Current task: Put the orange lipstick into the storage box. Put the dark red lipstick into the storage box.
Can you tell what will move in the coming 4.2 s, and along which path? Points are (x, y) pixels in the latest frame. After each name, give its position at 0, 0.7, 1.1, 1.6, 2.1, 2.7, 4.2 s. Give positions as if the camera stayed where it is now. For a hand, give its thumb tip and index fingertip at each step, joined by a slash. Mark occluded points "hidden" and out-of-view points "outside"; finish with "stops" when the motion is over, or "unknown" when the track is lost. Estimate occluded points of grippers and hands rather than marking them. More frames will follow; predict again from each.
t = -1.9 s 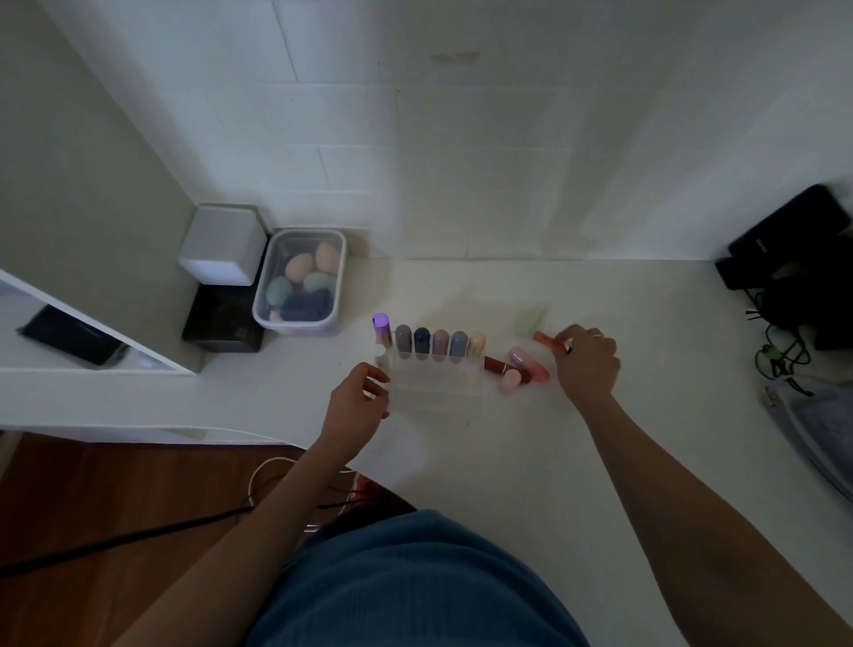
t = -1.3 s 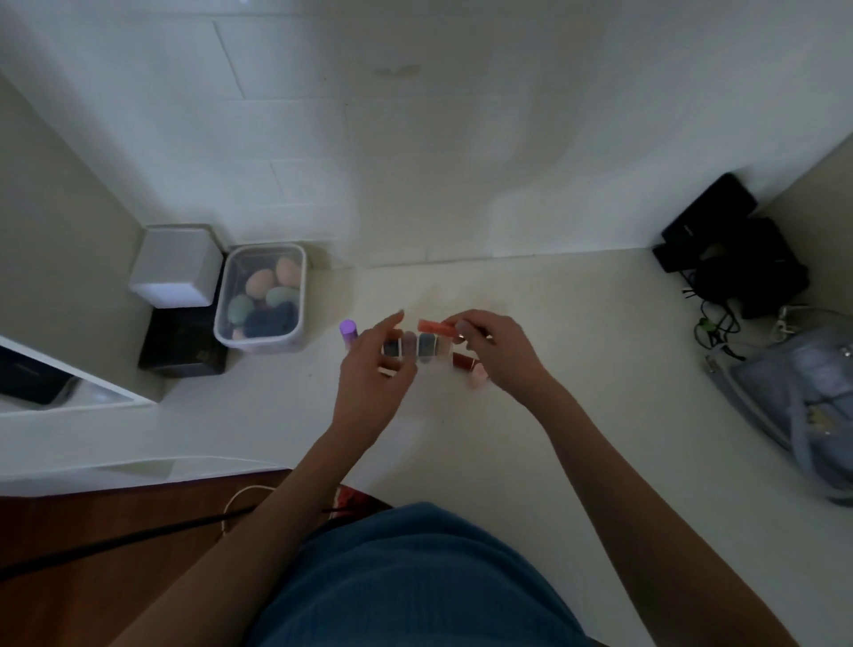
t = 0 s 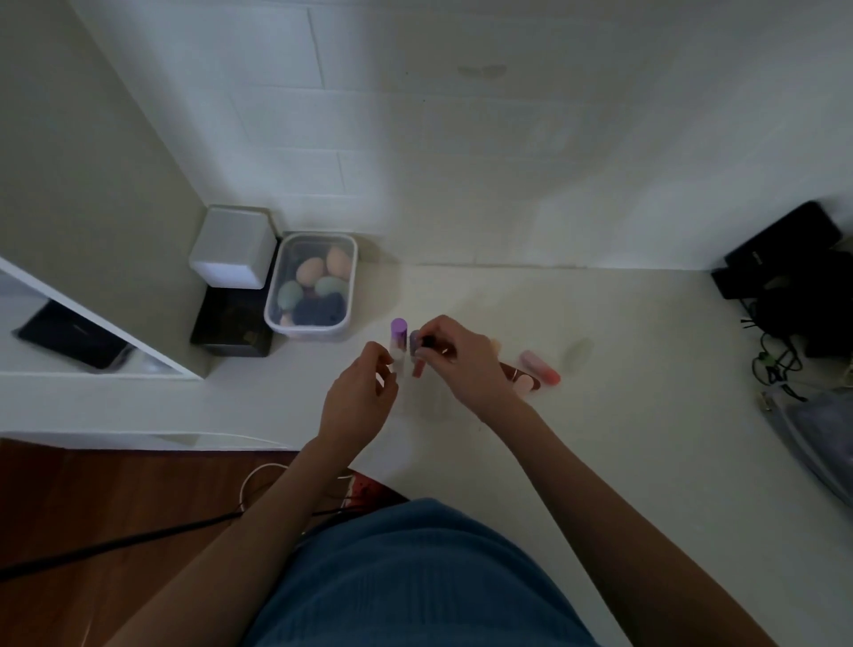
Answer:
dark red lipstick: (517, 375) (517, 375) (517, 375) (517, 375) (517, 375) hidden (509, 343)
pale green lipstick: (576, 356) (576, 356) (579, 363) (583, 369) (585, 374) (505, 365) hidden
left hand: (393, 375)/(387, 364) (399, 373)/(393, 364) (408, 374)/(404, 372) (410, 388)/(408, 381) (433, 392)/(429, 387) (484, 383)/(485, 349) (440, 391)/(425, 403)
right hand: (418, 350)/(416, 346) (416, 364)/(412, 343) (575, 375)/(595, 340) (591, 404)/(589, 380) (552, 354)/(549, 347) (518, 342)/(513, 346) (498, 348)/(508, 343)

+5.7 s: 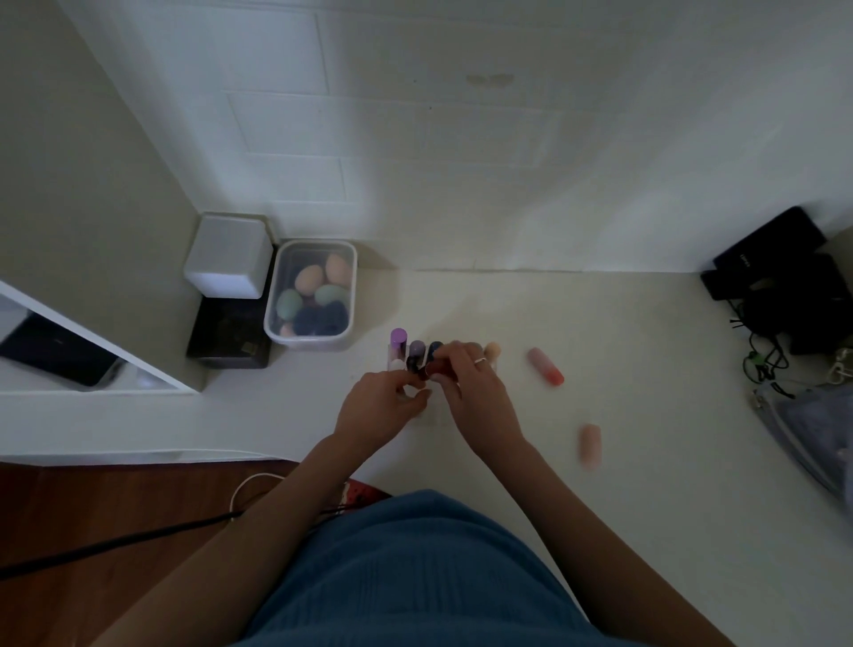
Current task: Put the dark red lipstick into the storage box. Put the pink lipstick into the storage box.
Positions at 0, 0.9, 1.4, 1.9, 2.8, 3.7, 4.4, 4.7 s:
coral pink lipstick: (545, 367) (545, 367) (545, 367) (545, 367) (545, 367) hidden (508, 390) (474, 382)
pale peach-pink lipstick: (589, 446) (589, 446) (589, 446) (598, 436) (613, 420) (465, 425) (413, 421) (415, 424)
pale green lipstick: (411, 390) (406, 391) (410, 391) (478, 424) (536, 429) (446, 415) hidden hidden
left hand: (427, 387)/(422, 384) (421, 388)/(415, 383) (424, 388)/(420, 383) (502, 422)/(487, 433) (536, 407)/(543, 417) (465, 384)/(481, 397) (436, 389)/(436, 395) (438, 393)/(435, 397)
right hand: (443, 368)/(432, 359) (452, 359)/(440, 347) (451, 376)/(435, 357) (653, 439)/(657, 411) (583, 423)/(599, 394) (476, 400)/(477, 403) (500, 382)/(504, 368) (468, 378)/(453, 365)

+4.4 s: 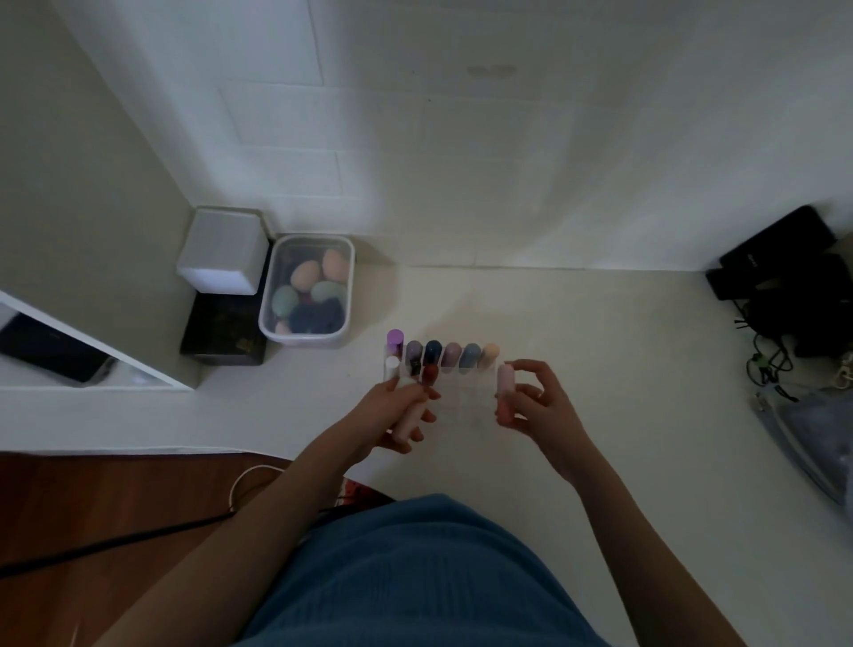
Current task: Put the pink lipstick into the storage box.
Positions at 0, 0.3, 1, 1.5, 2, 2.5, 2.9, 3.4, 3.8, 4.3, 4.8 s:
coral pink lipstick: (505, 392) (471, 384) (447, 376) stops
pale peach-pink lipstick: (408, 423) (409, 427) (421, 428) (429, 424) (437, 420) (459, 405) (472, 391) (474, 388) (481, 379) (468, 376) (468, 376)
pale green lipstick: hidden hidden (414, 399) (441, 407) (460, 405) (508, 415) (502, 409) (496, 395) (505, 382) (496, 392) (487, 401)
left hand: (432, 389)/(432, 395) (434, 393)/(431, 398) (436, 419)/(429, 395) (455, 423)/(443, 396) (451, 422)/(449, 405) (451, 387)/(439, 389) (458, 377)/(450, 371) (463, 391)/(456, 365) (445, 393)/(438, 374) (446, 396)/(445, 381) (481, 406)/(470, 370)
right hand: (497, 383)/(501, 369) (464, 380)/(449, 365) (459, 370)/(449, 353) (454, 413)/(440, 388) (448, 416)/(452, 384) (504, 400)/(496, 396) (471, 401)/(470, 381) (463, 388)/(459, 366) (477, 378)/(483, 362) (471, 378)/(467, 368) (500, 380)/(486, 377)

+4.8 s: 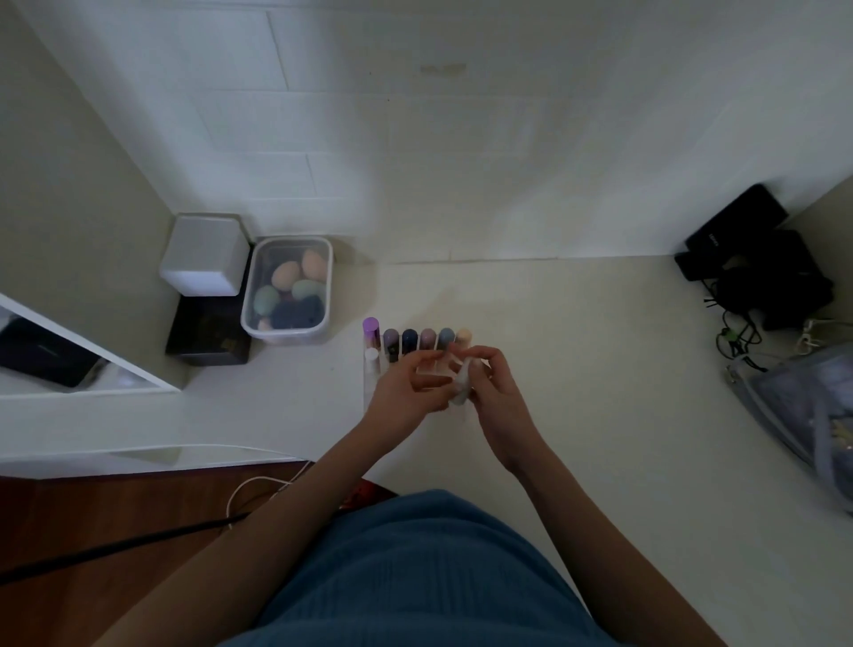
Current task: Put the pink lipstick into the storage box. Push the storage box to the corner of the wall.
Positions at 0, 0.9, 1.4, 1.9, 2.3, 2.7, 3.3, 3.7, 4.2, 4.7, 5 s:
orange lipstick with black cap: (393, 360) (393, 360) (393, 360) (393, 360) (393, 360) (393, 360) (393, 360) (347, 245) (354, 249) stops
pale green lipstick: (462, 382) (473, 347) (464, 359) stops
clear lipstick storage box: (385, 375) (385, 375) (385, 375) (419, 380) (413, 331) (388, 281) (343, 257) stops
left hand: (456, 386)/(445, 353) (418, 371)/(417, 366) (369, 361)/(363, 359) (397, 417)/(371, 339) (377, 359)/(362, 334) (339, 326)/(349, 320) (359, 366)/(357, 342) (352, 302)/(357, 295) (350, 295)/(355, 280) (347, 299)/(354, 287) (348, 299)/(354, 291)
right hand: (473, 360)/(459, 358) (478, 345)/(492, 349) (478, 365)/(476, 355) (444, 411)/(469, 341) (441, 361)/(460, 315) (422, 315)/(442, 287) (372, 277)/(372, 256) (348, 252)/(348, 232) (363, 253)/(357, 247) (363, 244)/(355, 244) (368, 243)/(365, 252)

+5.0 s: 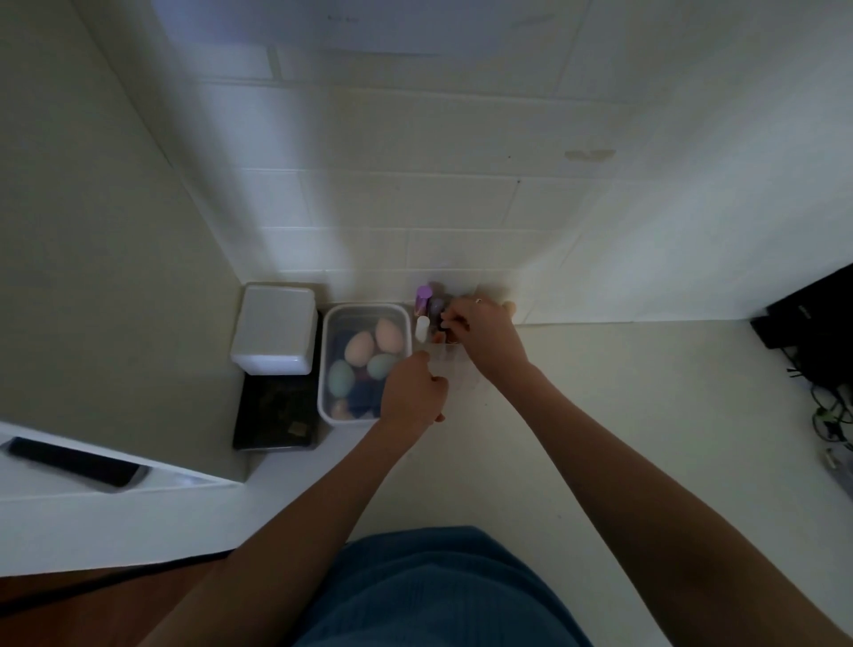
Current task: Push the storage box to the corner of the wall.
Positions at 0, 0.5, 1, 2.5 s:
left hand: (432, 379)/(433, 366) (433, 379)/(433, 366) (433, 378)/(432, 363) (450, 408)/(464, 385)
right hand: (454, 316)/(448, 325) (453, 310)/(444, 308) (465, 307)/(437, 271) (513, 390)/(528, 330)

